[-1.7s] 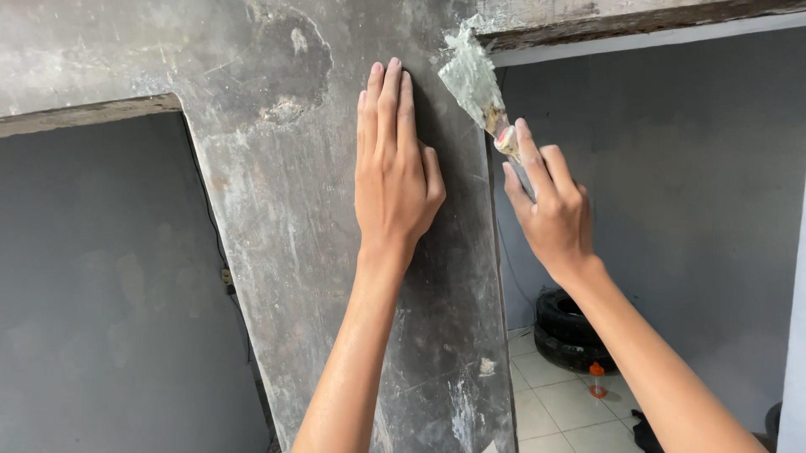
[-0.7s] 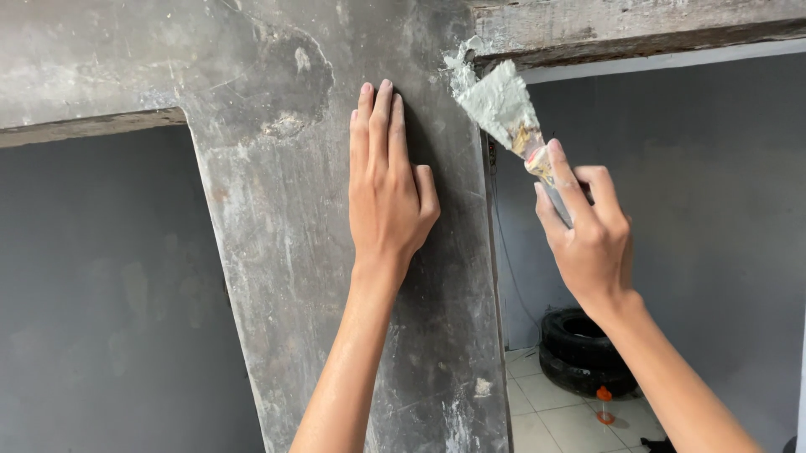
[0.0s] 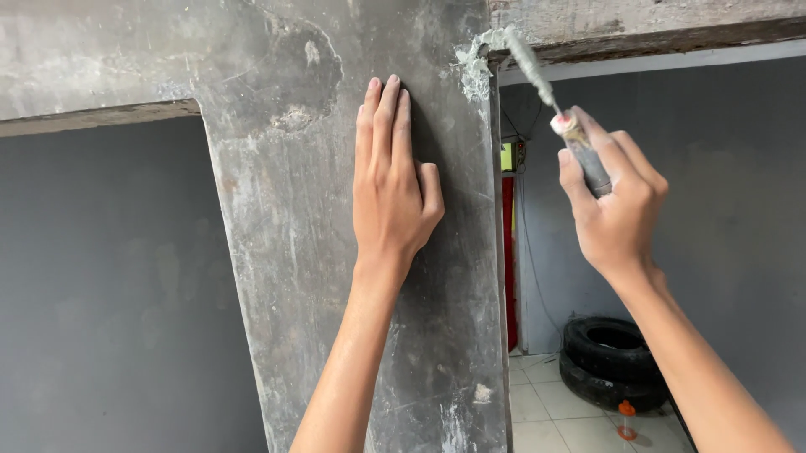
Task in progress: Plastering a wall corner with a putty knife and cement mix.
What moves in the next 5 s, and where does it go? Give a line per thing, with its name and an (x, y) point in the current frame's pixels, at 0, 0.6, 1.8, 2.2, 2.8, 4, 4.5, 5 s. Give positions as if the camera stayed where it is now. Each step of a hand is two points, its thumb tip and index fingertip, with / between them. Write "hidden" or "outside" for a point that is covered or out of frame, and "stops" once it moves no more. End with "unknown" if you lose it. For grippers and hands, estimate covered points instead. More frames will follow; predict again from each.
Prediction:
putty knife with red and grey handle: (555, 108) (532, 102) (578, 107) (521, 109) (506, 140) (508, 136) (528, 154) (511, 148)
left hand: (416, 165)/(399, 89) (424, 171)/(402, 99) (428, 165)/(406, 92) (431, 160)/(400, 90) (432, 182)/(402, 102) (423, 178)/(400, 103) (427, 182)/(402, 108) (424, 186)/(402, 107)
right hand: (558, 157)/(572, 118) (554, 122)/(542, 159) (591, 138)/(573, 175) (540, 152)/(543, 140) (523, 186)/(542, 150) (528, 169)/(532, 143) (539, 198)/(553, 169) (525, 189)/(542, 159)

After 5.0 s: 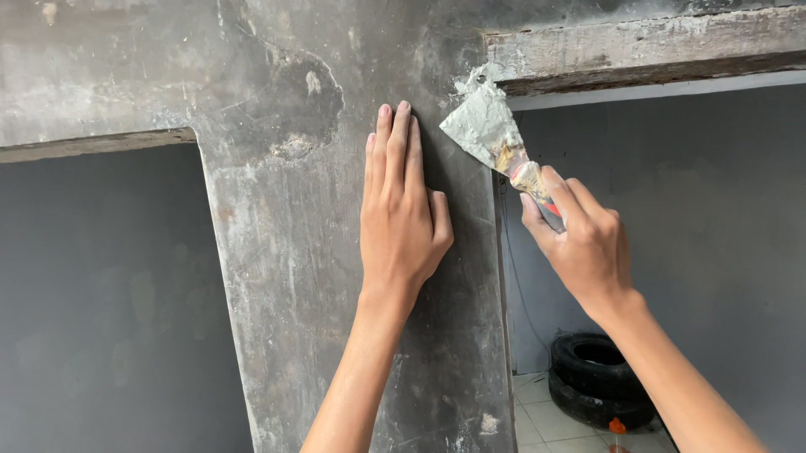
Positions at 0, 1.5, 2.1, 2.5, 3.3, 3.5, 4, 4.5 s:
putty knife with red and grey handle: (513, 160) (538, 139) (527, 120) (524, 114) (527, 108) (505, 109) (548, 128) (516, 104)
left hand: (426, 194)/(407, 115) (426, 191)/(404, 117) (428, 190)/(402, 122) (436, 186)/(410, 116) (451, 183)/(417, 116) stops
right hand: (526, 201)/(543, 172) (550, 182)/(570, 150) (550, 139)/(531, 185) (547, 137)/(540, 184) (549, 128)/(527, 163) (527, 129)/(511, 168) (567, 153)/(551, 189) (536, 125)/(523, 167)

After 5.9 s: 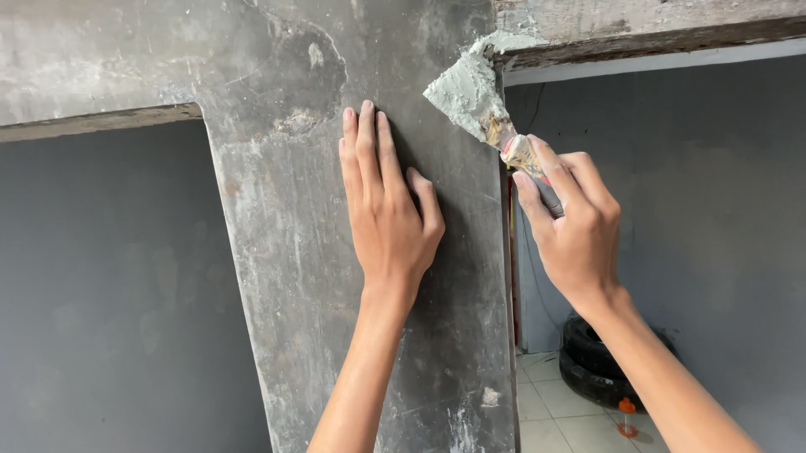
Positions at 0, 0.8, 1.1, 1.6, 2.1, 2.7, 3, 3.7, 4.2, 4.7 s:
putty knife with red and grey handle: (500, 131) (513, 104) (557, 116) (542, 121) (560, 138) (547, 119) (574, 120) (604, 148) outside outside
left hand: (408, 176)/(377, 116) (411, 183)/(374, 123) (412, 179)/(372, 122) (468, 169)/(430, 106) (468, 169)/(430, 106) (473, 171)/(436, 107) (470, 171)/(435, 109) (473, 175)/(452, 115) outside/(640, 420) outside
right hand: (519, 178)/(535, 138) (533, 154)/(551, 120) (568, 160)/(538, 156) (562, 154)/(526, 164) (575, 171)/(547, 183) (577, 146)/(544, 170) (604, 150)/(568, 177) (634, 186)/(590, 204) outside outside

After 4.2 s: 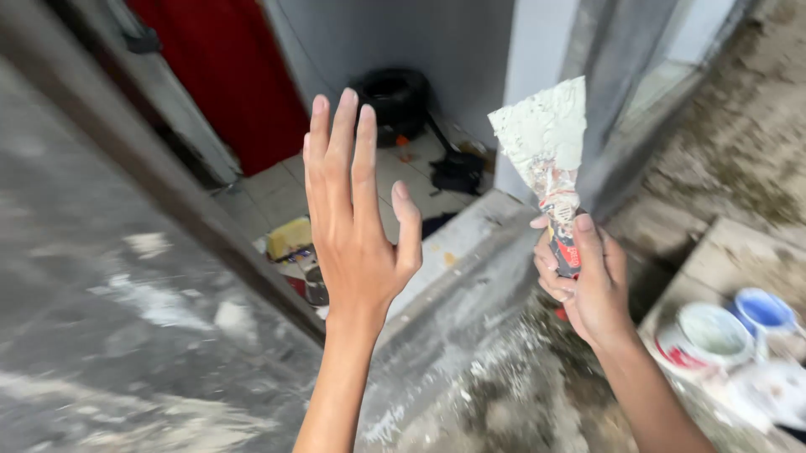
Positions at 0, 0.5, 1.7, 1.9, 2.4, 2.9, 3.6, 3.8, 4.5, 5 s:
putty knife with red and grey handle: (554, 180) (687, 414) (655, 327) (656, 325) (651, 317) (666, 311) (691, 301) (683, 277) (425, 270) (193, 293)
left hand: (391, 184)/(366, 120) (571, 361)/(568, 318) (643, 317)/(627, 304) (638, 317)/(625, 308) (638, 313)/(632, 309) (640, 315)/(631, 309) (642, 286)/(628, 265) (617, 270)/(597, 244) (366, 328)/(305, 294) (79, 385)/outside
right hand: (587, 216)/(542, 224) outside (661, 330)/(669, 330) (656, 331)/(667, 328) (647, 318)/(659, 327) (665, 311)/(668, 320) (702, 318)/(694, 326) (693, 300)/(690, 298) (452, 294)/(432, 315) (234, 313)/(198, 337)

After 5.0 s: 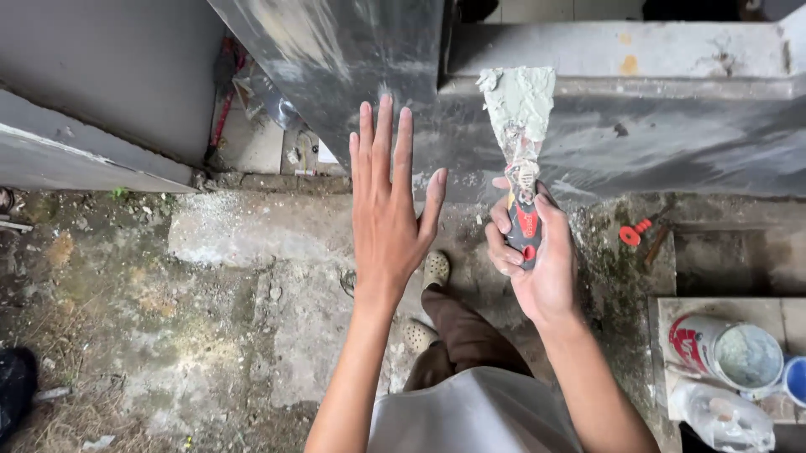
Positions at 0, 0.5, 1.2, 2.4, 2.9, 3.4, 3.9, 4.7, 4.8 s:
putty knife with red and grey handle: (521, 157) outside hidden hidden hidden hidden hidden hidden hidden
left hand: (438, 169)/(403, 110) outside unknown
right hand: (539, 198)/(498, 184) outside unknown

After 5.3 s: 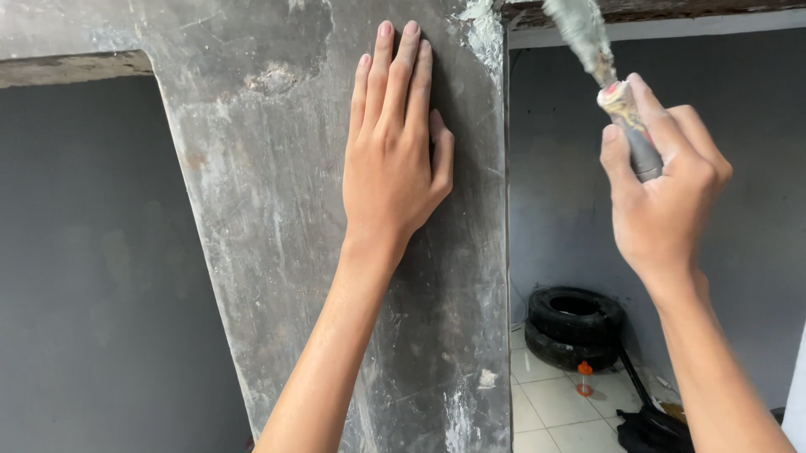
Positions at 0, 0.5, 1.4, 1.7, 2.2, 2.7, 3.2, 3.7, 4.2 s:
putty knife with red and grey handle: (608, 82) (538, 61) (549, 78) (563, 96) (533, 83) (541, 139) (794, 381) outside outside
left hand: (430, 121)/(419, 45) (433, 124)/(412, 51) (436, 139)/(416, 63) (432, 134)/(406, 61) (433, 137)/(406, 62) (430, 153)/(411, 59) (543, 338)/(552, 259) outside outside
right hand: (602, 134)/(626, 89) (568, 72)/(553, 123) (575, 105)/(549, 152) (579, 120)/(565, 171) (540, 125)/(555, 100) (557, 185)/(575, 146) (781, 434)/(765, 401) outside outside

